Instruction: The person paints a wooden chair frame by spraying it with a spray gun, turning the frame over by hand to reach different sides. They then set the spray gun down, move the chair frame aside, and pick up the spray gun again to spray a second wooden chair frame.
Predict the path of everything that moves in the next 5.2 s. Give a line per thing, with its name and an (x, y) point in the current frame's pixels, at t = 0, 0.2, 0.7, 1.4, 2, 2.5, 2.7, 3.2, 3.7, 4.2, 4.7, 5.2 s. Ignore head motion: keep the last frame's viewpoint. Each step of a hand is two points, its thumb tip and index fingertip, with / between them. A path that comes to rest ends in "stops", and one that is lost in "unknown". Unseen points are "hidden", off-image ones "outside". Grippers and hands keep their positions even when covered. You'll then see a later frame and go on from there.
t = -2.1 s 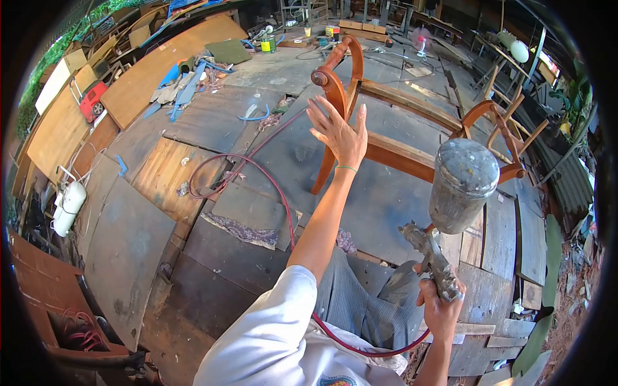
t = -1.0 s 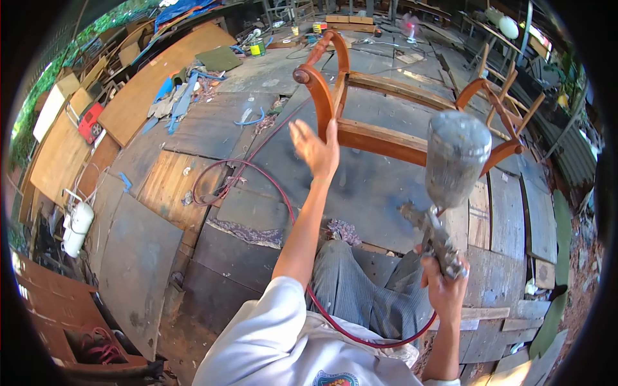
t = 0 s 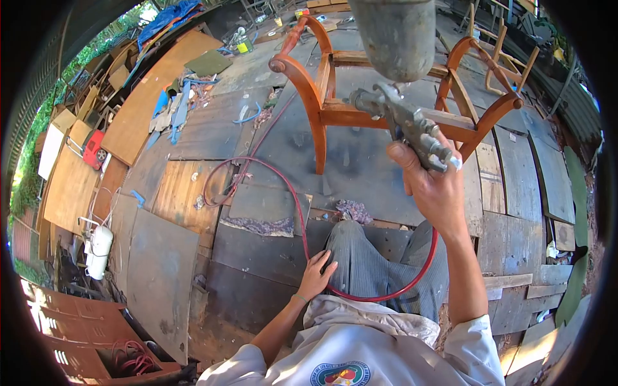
metal spray gun with paint cup: (402, 95) (375, 116) (371, 116) (381, 92) (352, 115) (338, 166) (342, 173) (390, 151) (397, 161) (510, 189) (516, 195) (572, 208)
red air hose: (303, 230) (302, 232) (298, 228) (295, 228) (286, 233) (281, 243) (283, 242) (291, 239) (307, 232) (314, 231) (321, 225) (328, 225)
left hand: (335, 265)/(329, 251) (334, 266)/(329, 252) (330, 271)/(328, 259) (328, 278)/(327, 265) (325, 284)/(324, 272) (323, 287)/(319, 275) (323, 287)/(320, 276) (325, 288)/(322, 277) (326, 288)/(324, 276) (327, 287)/(326, 275) (328, 286)/(327, 273) (335, 286)/(334, 270)
right hand: (385, 148)/(398, 136) (370, 171)/(384, 158) (363, 180)/(375, 151) (364, 143)/(371, 129) (348, 166)/(362, 147) (341, 199)/(351, 188) (347, 201)/(356, 190) (386, 191)/(396, 179) (396, 206)/(405, 187) (487, 216)/(496, 213) (488, 225)/(501, 215) (542, 216)/(546, 215)

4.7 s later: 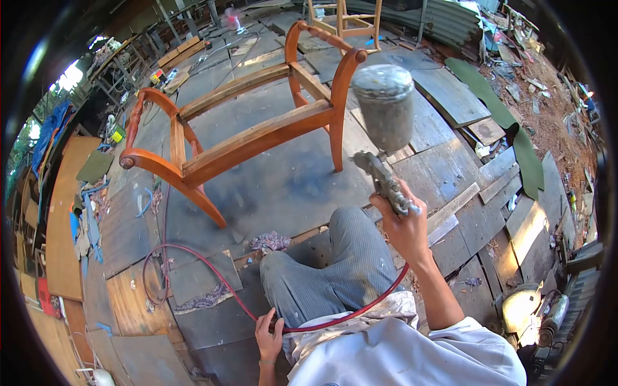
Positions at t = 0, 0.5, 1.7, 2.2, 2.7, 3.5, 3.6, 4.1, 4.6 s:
metal spray gun with paint cup: (386, 150) (462, 118) (404, 155) (404, 156) (380, 173) (399, 188) (405, 192) (391, 180) (187, 56)
orange varnished wooden chair frame: (251, 120) (251, 120) (251, 120) (251, 120) (251, 120) (251, 120) (248, 120) (251, 113) (242, 100)
red air hose: (227, 284) (226, 284) (225, 285) (240, 286) (232, 284) (242, 304) (251, 311) (242, 301) (218, 271)
left hand: (282, 321)/(273, 311) (286, 319)/(275, 307) (300, 320)/(288, 307) (306, 328)/(293, 311) (302, 329)/(293, 316) (239, 171)/(237, 139) (234, 162)/(233, 133) (229, 151)/(229, 122) (217, 117)/(215, 93)
right hand: (371, 198)/(382, 178) (428, 150)/(435, 145) (399, 192)/(404, 186) (393, 191)/(400, 180) (378, 202)/(383, 193) (400, 234)/(397, 218) (406, 240)/(403, 220) (396, 224)/(394, 221) (177, 81)/(190, 72)

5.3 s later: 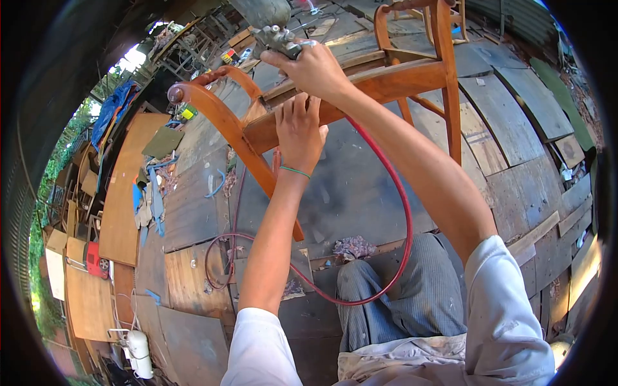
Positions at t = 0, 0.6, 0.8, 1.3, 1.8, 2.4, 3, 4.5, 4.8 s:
metal spray gun with paint cup: (273, 27) (321, 37) (300, 30) (274, 19) (265, 9) (524, 65) (508, 74) (442, 176) (407, 163)
orange varnished wooden chair frame: (343, 89) (342, 88) (341, 86) (342, 99) (347, 110) (341, 79) (334, 71) (324, 77) (325, 77)
red air hose: (323, 294) (345, 289) (340, 291) (327, 296) (331, 294) (344, 292) (341, 290) (273, 268) (259, 280)
left hand: (323, 127)/(317, 97) (323, 125)/(317, 92) (322, 126)/(319, 94) (327, 144)/(328, 104) (335, 159)/(336, 117) (313, 105)/(310, 71) (308, 93)/(305, 62) (307, 80)/(298, 63) (306, 83)/(300, 66)
right hand: (260, 57)/(279, 59) (323, 63)/(333, 93) (298, 58)/(308, 71) (259, 51)/(276, 55) (254, 42)/(279, 44) (511, 99)/(502, 105) (492, 117)/(493, 112) (447, 231)/(446, 230) (414, 240)/(417, 227)

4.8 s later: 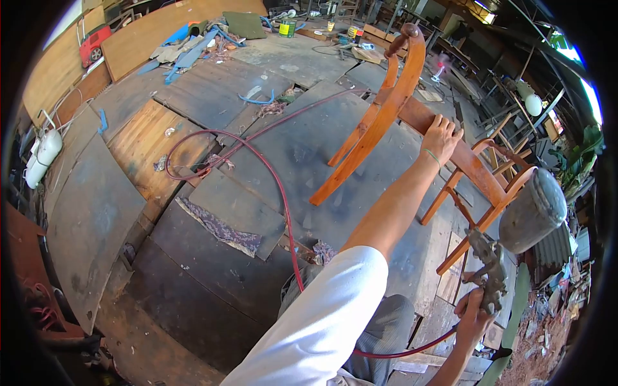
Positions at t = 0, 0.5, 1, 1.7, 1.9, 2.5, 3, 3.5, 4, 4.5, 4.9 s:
metal spray gun with paint cup: (504, 247) (493, 127) (484, 101) (506, 245) (502, 271) (507, 333) (493, 349) (488, 359) (478, 357) (468, 342) (472, 345)
orange varnished wooden chair frame: (444, 143) (435, 138) (435, 137) (447, 144) (445, 147) (433, 189) (435, 189) (444, 175) (438, 178) stops
red air hose: (289, 220) (299, 231) (298, 228) (293, 240) (300, 233) (363, 313) (368, 321) (370, 335) (352, 323) (349, 302) (372, 342)
left hand: (450, 140)/(458, 128) (451, 140)/(456, 125) (455, 140)/(458, 129) (448, 143)/(458, 133) (449, 146)/(457, 138) (419, 222)/(448, 204) (411, 226)/(448, 213) (428, 206)/(459, 194) (433, 267)/(461, 247) unknown
right hand: (481, 284)/(469, 281) (452, 175)/(468, 156) (448, 132)/(460, 123) (475, 276)/(470, 265) (475, 300)/(469, 291) (488, 348)/(481, 341) (474, 360)/(468, 356) (470, 371)/(463, 367) (458, 371)/(452, 368) (440, 364)/(439, 360) (454, 363)/(447, 359)

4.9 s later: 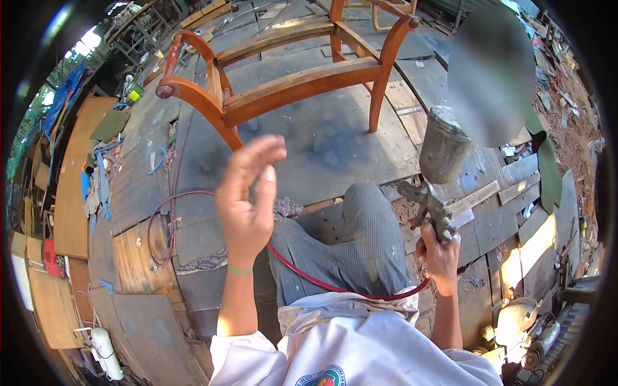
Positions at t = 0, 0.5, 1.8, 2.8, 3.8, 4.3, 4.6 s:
metal spray gun with paint cup: (435, 183) (426, 106) outside outside outside outside outside
red air hose: (290, 266) (247, 241) (112, 150) (147, 90) (124, 137) (105, 168) (96, 184)
left hand: (268, 171)/(268, 140) (330, 299)/(322, 281) (225, 230)/(209, 223) (211, 124)/(208, 138) (205, 326)/(207, 293) (218, 364)/(214, 330) (208, 379)/(201, 344)
right hand: (426, 221)/(417, 220) (431, 152)/(417, 154) (207, 5)/(223, 13) outside outside/(391, 5) outside/(385, 5) (265, 1)/(284, 9)

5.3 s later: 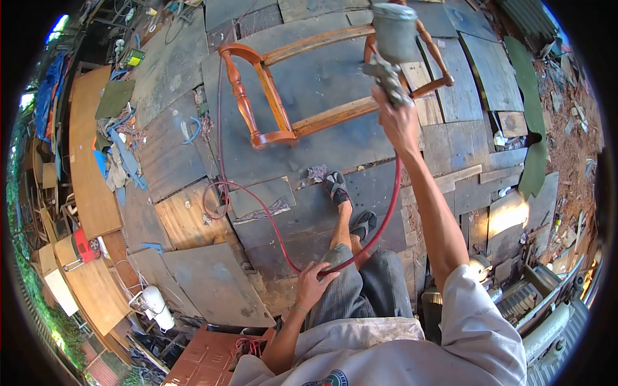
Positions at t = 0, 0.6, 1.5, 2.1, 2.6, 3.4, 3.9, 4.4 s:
metal spray gun with paint cup: (392, 62) (317, 28) (366, 38) (443, 211) (506, 316) (399, 380) outside outside
red air hose: (281, 241) (265, 213) (270, 197) (274, 283) (335, 369) (305, 381) (293, 385) (288, 381)
left hand: (337, 274)/(328, 266) (327, 248)/(318, 243) (331, 251)/(324, 241) (310, 298)/(304, 293) (320, 317)/(314, 306) outside outside outside
right hand: (375, 90)/(380, 84) (306, 49)/(316, 50) (360, 62)/(359, 73) (432, 258)/(431, 245) (478, 341)/(483, 321) outside/(379, 382) outside outside

